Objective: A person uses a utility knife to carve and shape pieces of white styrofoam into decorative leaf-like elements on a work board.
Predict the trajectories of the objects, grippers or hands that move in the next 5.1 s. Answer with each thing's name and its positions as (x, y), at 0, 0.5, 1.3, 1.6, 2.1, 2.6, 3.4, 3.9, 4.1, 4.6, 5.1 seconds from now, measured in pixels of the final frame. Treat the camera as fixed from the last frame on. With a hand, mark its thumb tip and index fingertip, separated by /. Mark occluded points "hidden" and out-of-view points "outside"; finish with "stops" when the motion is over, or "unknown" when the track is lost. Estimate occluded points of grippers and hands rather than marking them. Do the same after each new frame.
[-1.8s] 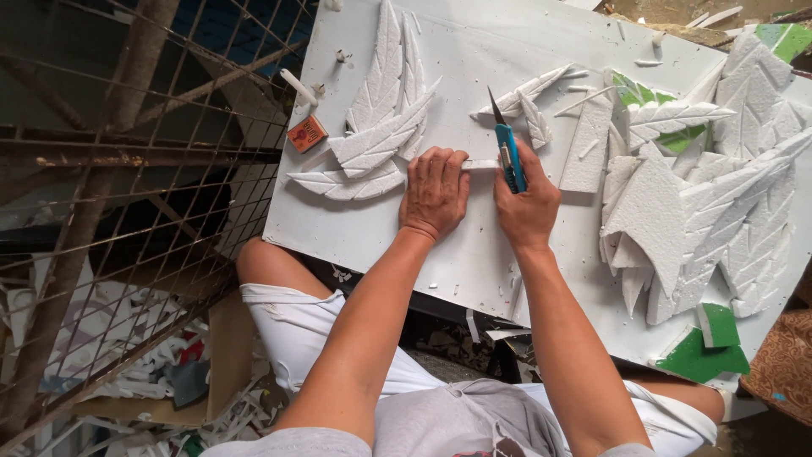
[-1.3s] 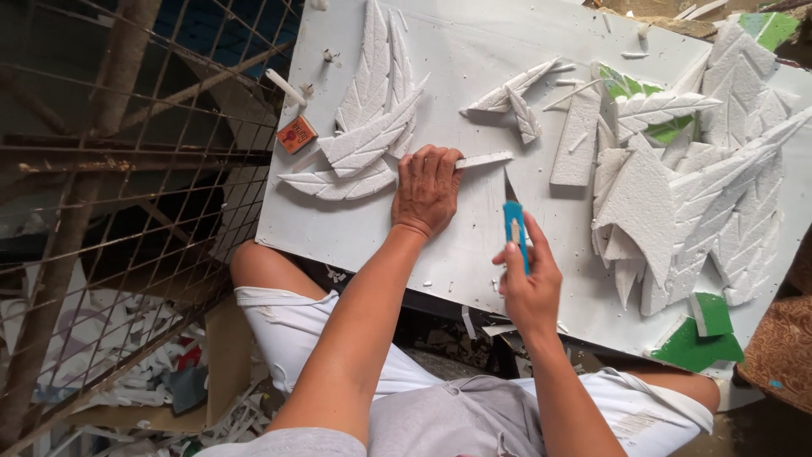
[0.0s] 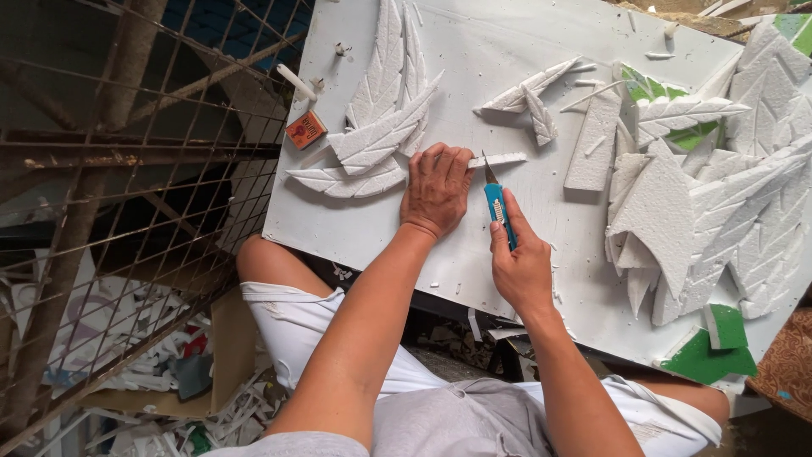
blue utility knife: (497, 203) (499, 201) (489, 207) (490, 209) (489, 204) (526, 204) (536, 154) (548, 216) (533, 168) (524, 133) (538, 141)
small pointed white styrofoam piece: (492, 160) (492, 161) (493, 160) (493, 161) (493, 161) (490, 159) (488, 180) (491, 177) (486, 174) (488, 158) (492, 164)
left hand: (471, 171)/(468, 160) (472, 171)/(468, 160) (473, 171)/(470, 159) (472, 172)/(470, 160) (473, 172)/(470, 160) (473, 175)/(467, 165) (471, 179)/(462, 180) (471, 177)/(462, 179) (472, 178)/(461, 178) (482, 181)/(468, 155) (477, 173)/(467, 166)
right hand: (498, 227)/(505, 194) (501, 228)/(507, 192) (495, 238)/(493, 199) (497, 241)/(494, 201) (497, 237)/(493, 193) (513, 234)/(528, 203) (531, 176)/(537, 152) (511, 233)/(525, 242) (488, 182)/(505, 188) (511, 169)/(517, 164) (522, 161)/(536, 157)

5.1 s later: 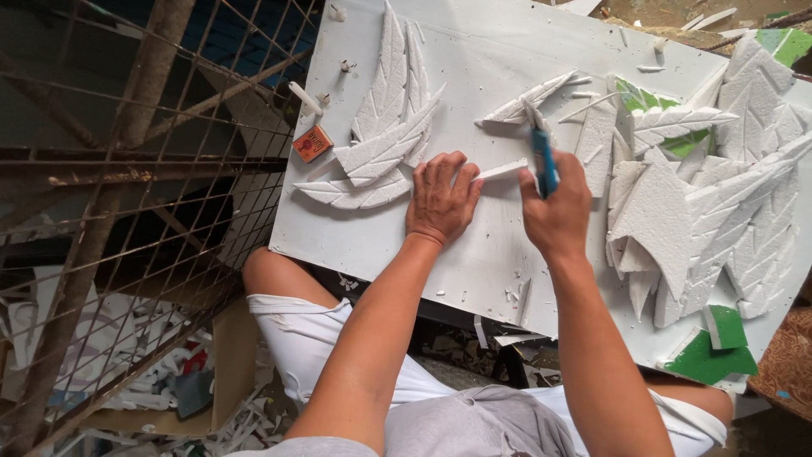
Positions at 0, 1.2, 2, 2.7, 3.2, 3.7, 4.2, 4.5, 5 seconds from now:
blue utility knife: (542, 150) (508, 215) (507, 212) (499, 215) (498, 216) (497, 212) (514, 217) (507, 216) (504, 215)
right hand: (527, 169)/(540, 165) (517, 246)/(518, 215) (513, 241)/(513, 206) (501, 249)/(507, 214) (499, 251)/(504, 213) (501, 245)/(506, 209) (522, 251)/(525, 219) (518, 245)/(517, 216) (513, 245)/(515, 215)

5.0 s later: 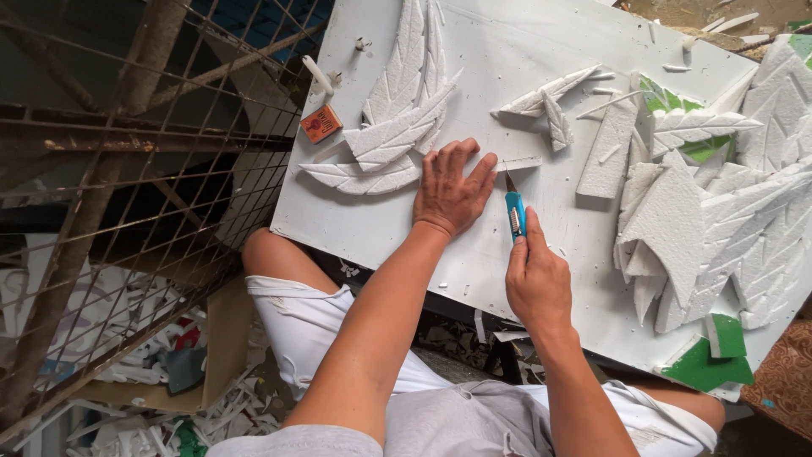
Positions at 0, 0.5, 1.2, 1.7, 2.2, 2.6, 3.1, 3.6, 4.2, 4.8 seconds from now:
blue utility knife: (515, 211) (560, 214) (546, 215) (534, 219) (535, 220) (533, 214) (525, 217) (519, 215) (522, 214) (561, 167)
small pointed white styrofoam piece: (513, 165) (512, 166) (513, 172) (512, 171) (514, 171) (514, 170) (513, 172) (511, 172) (512, 171) (515, 183)
right hand: (523, 242)/(526, 211) (556, 242)/(568, 206) (544, 246)/(557, 208) (534, 253)/(543, 213) (539, 252)/(546, 212) (537, 247)/(542, 204) (527, 252)/(534, 218) (513, 253)/(524, 217) (517, 249)/(526, 212) (545, 192)/(568, 154)

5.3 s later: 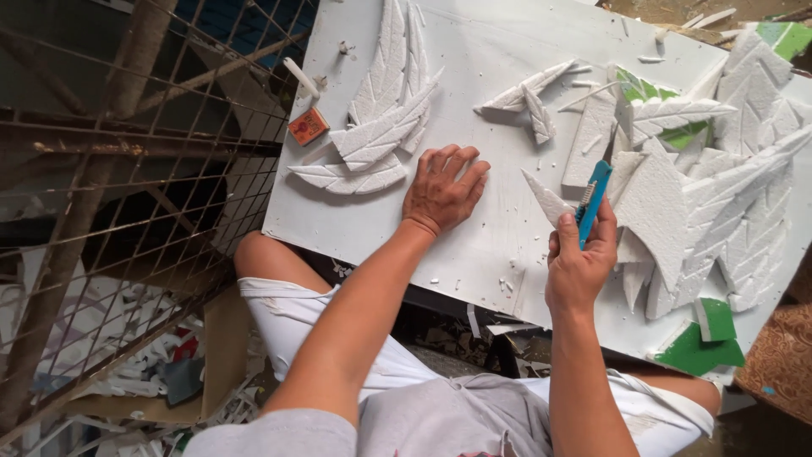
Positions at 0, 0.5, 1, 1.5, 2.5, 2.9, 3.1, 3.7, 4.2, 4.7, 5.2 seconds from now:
blue utility knife: (596, 185) (625, 207) (508, 180) (533, 194) (525, 178) (510, 177) (509, 175) (506, 172) (506, 177) (504, 191) (502, 210)
small pointed white styrofoam piece: (549, 202) (580, 218) (495, 174) (501, 162) (499, 156) stops
left hand: (482, 179)/(482, 169) (539, 224)/(553, 201) (484, 216)/(496, 184) (490, 190)/(497, 173) (488, 183)/(490, 171) (486, 184)/(487, 174) (485, 184)/(486, 173) (484, 182)/(488, 172) (485, 180)/(485, 175) stops
right hand: (570, 216)/(597, 191) (590, 236)/(625, 216) (494, 205)/(518, 176) (532, 215)/(541, 193) (521, 204)/(537, 171) (508, 205)/(519, 172) (507, 204)/(517, 170) (507, 201)/(517, 165) (507, 209)/(515, 171) (507, 222)/(514, 185) (504, 240)/(510, 203)

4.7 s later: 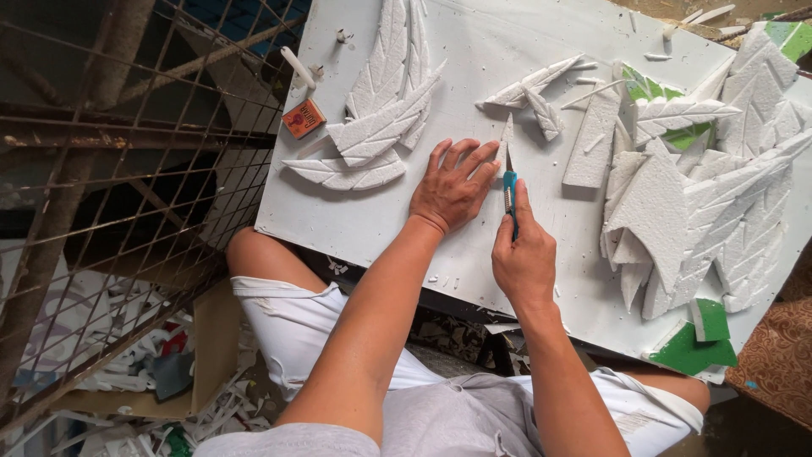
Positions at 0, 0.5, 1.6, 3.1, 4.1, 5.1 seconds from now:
blue utility knife: (510, 189) (508, 208) (516, 166) (504, 212) (518, 172) (515, 175)
right hand: (512, 221)/(520, 183) (509, 239)/(516, 201) (516, 195)/(524, 160) (501, 245)/(511, 206) (517, 193)/(527, 163) (515, 194)/(523, 164)

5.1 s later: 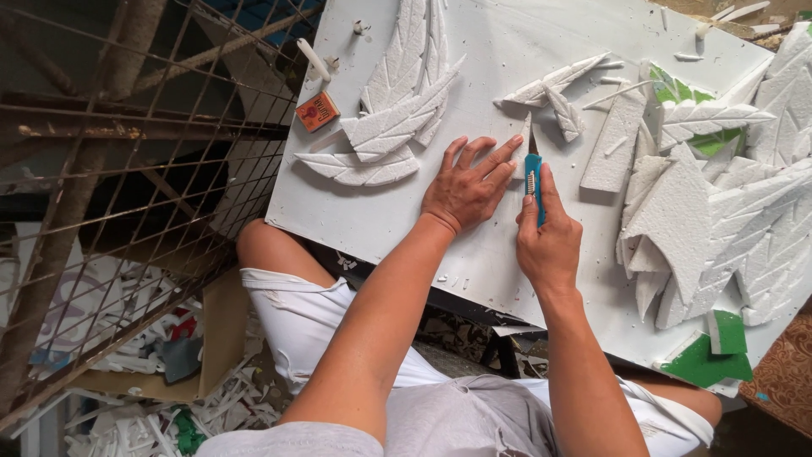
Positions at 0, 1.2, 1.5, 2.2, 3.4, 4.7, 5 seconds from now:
blue utility knife: (533, 176) (526, 210) (525, 224) (537, 174) (538, 220) (517, 187) (514, 198)
right hand: (532, 197)/(541, 165) (526, 232)/(535, 201) (525, 248)/(533, 214) (538, 194)/(547, 163) (536, 253)/(546, 214) (511, 213)/(525, 175) (507, 222)/(524, 185)

